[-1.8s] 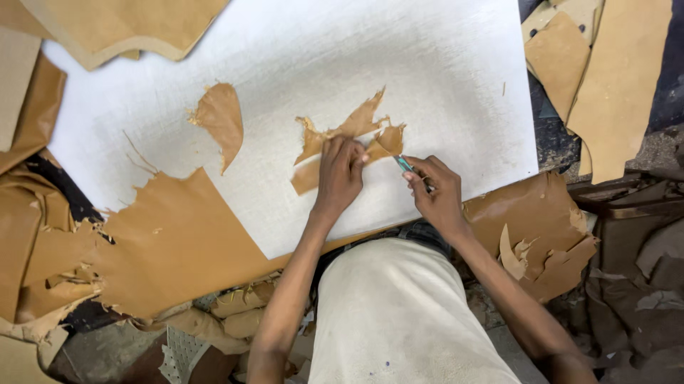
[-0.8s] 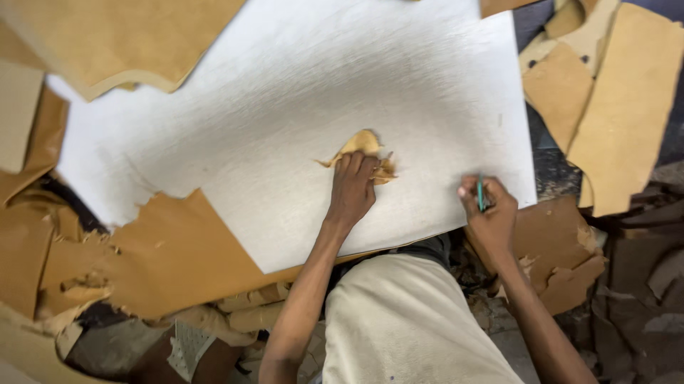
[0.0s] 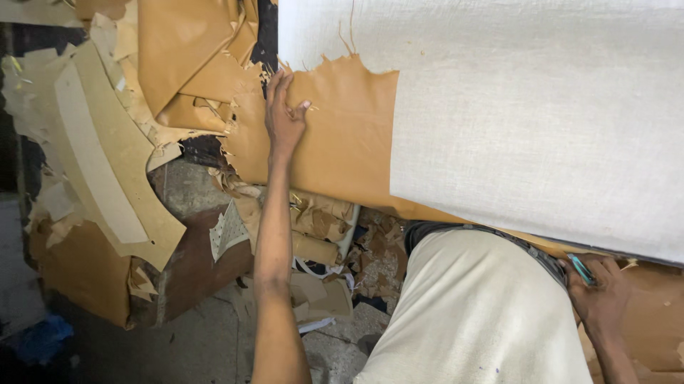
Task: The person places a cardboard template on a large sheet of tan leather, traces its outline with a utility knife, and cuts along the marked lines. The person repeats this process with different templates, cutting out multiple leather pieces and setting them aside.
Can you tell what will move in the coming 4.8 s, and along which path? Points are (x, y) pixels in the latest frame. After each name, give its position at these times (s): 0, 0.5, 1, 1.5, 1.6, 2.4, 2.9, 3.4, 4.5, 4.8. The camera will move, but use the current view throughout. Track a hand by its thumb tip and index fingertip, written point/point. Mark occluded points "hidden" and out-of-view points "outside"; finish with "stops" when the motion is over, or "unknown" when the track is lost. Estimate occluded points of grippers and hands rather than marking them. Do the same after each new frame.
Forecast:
teal utility knife: (581, 269) (617, 311) outside outside outside outside outside (683, 170) (681, 39) (595, 206)
large tan leather sheet: (326, 133) (295, 152) (417, 113) (428, 126) (426, 130) (486, 133) (502, 127) (443, 115) (376, 98) (356, 105)
cardboard template with red writing: hidden hidden hidden hidden hidden hidden hidden hidden outside (575, 96)
left hand: (307, 103)/(290, 72) (241, 149)/(241, 152) outside (352, 107)/(338, 78) (358, 107)/(347, 79) (604, 136)/(590, 94) (519, 134)/(512, 101) (403, 159)/(381, 137) (402, 171)/(385, 145) (396, 166)/(380, 141)
right hand: (565, 265)/(573, 261) (601, 296)/(599, 292) outside outside outside outside outside (669, 148)/(648, 148) outside (615, 169)/(606, 180)

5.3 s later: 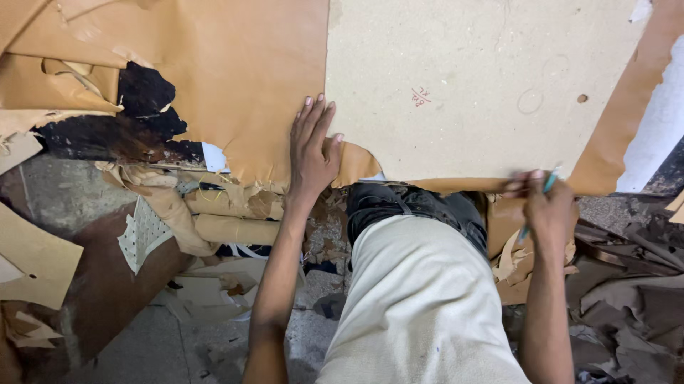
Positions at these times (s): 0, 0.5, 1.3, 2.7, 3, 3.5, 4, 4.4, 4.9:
teal utility knife: (545, 190) (619, 145) (617, 147) (376, 113) (600, 162) (628, 177) (638, 169) (642, 163) (571, 276)
large tan leather sheet: (256, 75) (256, 75) (256, 75) (234, 101) (226, 45) stops
cardboard template with red writing: (470, 85) (486, 70) (486, 68) (452, 81) (484, 73) (513, 73) (528, 68) (520, 76) (474, 94)
left hand: (334, 137)/(329, 105) (349, 141)/(333, 108) (345, 138)/(334, 108) (346, 177)/(344, 178) (313, 150)/(305, 135) (365, 129)/(352, 99) (387, 127)/(371, 95) (433, 76)/(393, 48) (413, 86)/(382, 46)
right hand: (537, 168)/(518, 178) (582, 141)/(605, 128) (593, 140)/(606, 131) (368, 116)/(368, 89) (582, 153)/(586, 141) (606, 175)/(630, 157) (615, 165)/(639, 147) (616, 166)/(630, 151) (546, 254)/(555, 251)

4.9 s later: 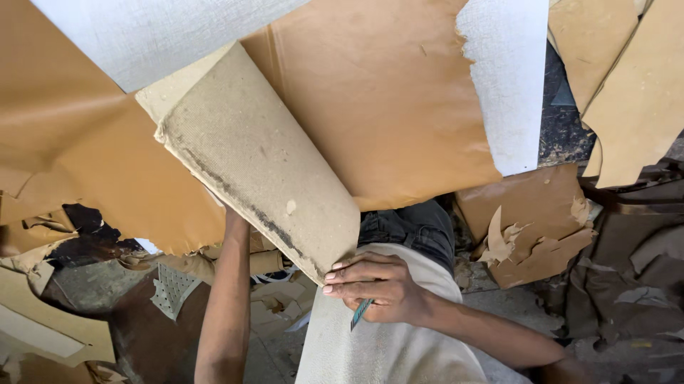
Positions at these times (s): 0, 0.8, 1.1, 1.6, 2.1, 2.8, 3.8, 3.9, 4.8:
teal utility knife: (361, 310) (399, 159) (211, 190) (207, 197) (197, 203) (414, 138) (420, 145) (418, 147) (430, 170)
large tan leather sheet: (123, 165) (127, 160) (120, 184) (163, 209) (156, 211) (63, 161) stops
cardboard template with red writing: (256, 160) (286, 132) (216, 162) (197, 183) (187, 189) (247, 150) (265, 131) (258, 130) (258, 135)
left hand: (241, 154)/(196, 137) (214, 213)/(212, 210) (243, 234)/(248, 231) (248, 240)/(250, 245) (249, 236)/(254, 244) (187, 210)/(158, 197) (202, 205)/(158, 189) (199, 205)/(156, 188) (223, 203)/(165, 182)
right hand: (340, 293)/(334, 293) (376, 167)/(383, 150) (209, 210)/(189, 176) (209, 219)/(183, 183) (198, 224)/(173, 190) (393, 151)/(406, 130) (403, 152)/(411, 136) (400, 153)/(408, 136) (404, 169)/(411, 148)

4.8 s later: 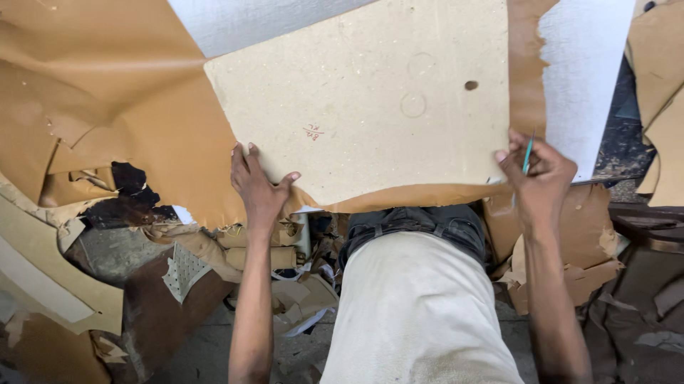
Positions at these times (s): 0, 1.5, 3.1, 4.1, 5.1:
teal utility knife: (527, 158) (534, 167) (245, 128) (218, 79) outside
cardboard template with red writing: (363, 107) (373, 97) (328, 119) stops
left hand: (299, 175)/(250, 148) (306, 170)/(260, 145) (274, 138)/(255, 121) (295, 147)/(266, 128) (309, 115)/(269, 89)
right hand: (497, 156)/(509, 136) (509, 153)/(517, 140) (260, 135)/(240, 120) (223, 73)/(210, 74) outside

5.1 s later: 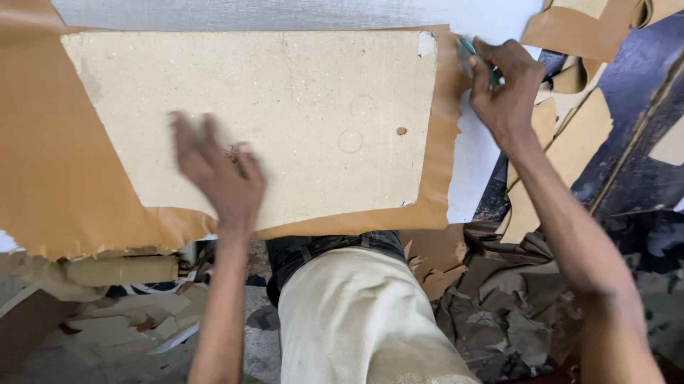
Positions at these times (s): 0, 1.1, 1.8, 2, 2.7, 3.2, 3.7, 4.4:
teal utility knife: (479, 61) (424, 215) (441, 220) (245, 234) (181, 232) (137, 230) (192, 258) (240, 238)
left hand: (252, 141)/(214, 111) (406, 185)/(395, 119) (98, 181)/(98, 152) (53, 194)/(22, 131) unknown
right hand: (479, 61)/(475, 45) (422, 211)/(426, 202) (440, 219)/(443, 214) (236, 227)/(233, 221) (99, 240)/(59, 222) (151, 237)/(130, 223) (203, 264)/(191, 252) (216, 256)/(182, 236)

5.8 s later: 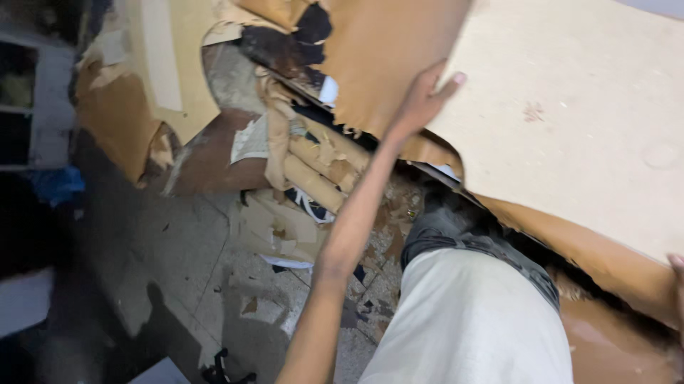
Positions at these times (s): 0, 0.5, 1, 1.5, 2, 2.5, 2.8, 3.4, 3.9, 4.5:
teal utility knife: hidden hidden outside outside outside outside outside outside (627, 165) hidden
cardboard template with red writing: (582, 123) (161, 16) (208, 15) (208, 15) (208, 15) (208, 15) (208, 15) (208, 15) (208, 15) hidden
yellowish suede leather panel: hidden hidden hidden hidden outside outside (646, 161) (650, 165) (544, 103) outside
tan leather panel: hidden hidden (632, 168) (634, 170) (616, 201) outside outside outside (603, 3) outside
left hand: (463, 76)/(464, 64) (156, 92)/(160, 82) (446, 127)/(451, 121) (526, 167)/(544, 153) outside (598, 171)/(605, 148) (619, 234)/(651, 195) (472, 121)/(474, 87) (475, 145)/(470, 97) (465, 162)/(457, 150)
right hand: (634, 216)/(652, 212) (682, 266)/outside outside outside outside/(674, 314) outside outside outside (606, 145)/(622, 152) outside

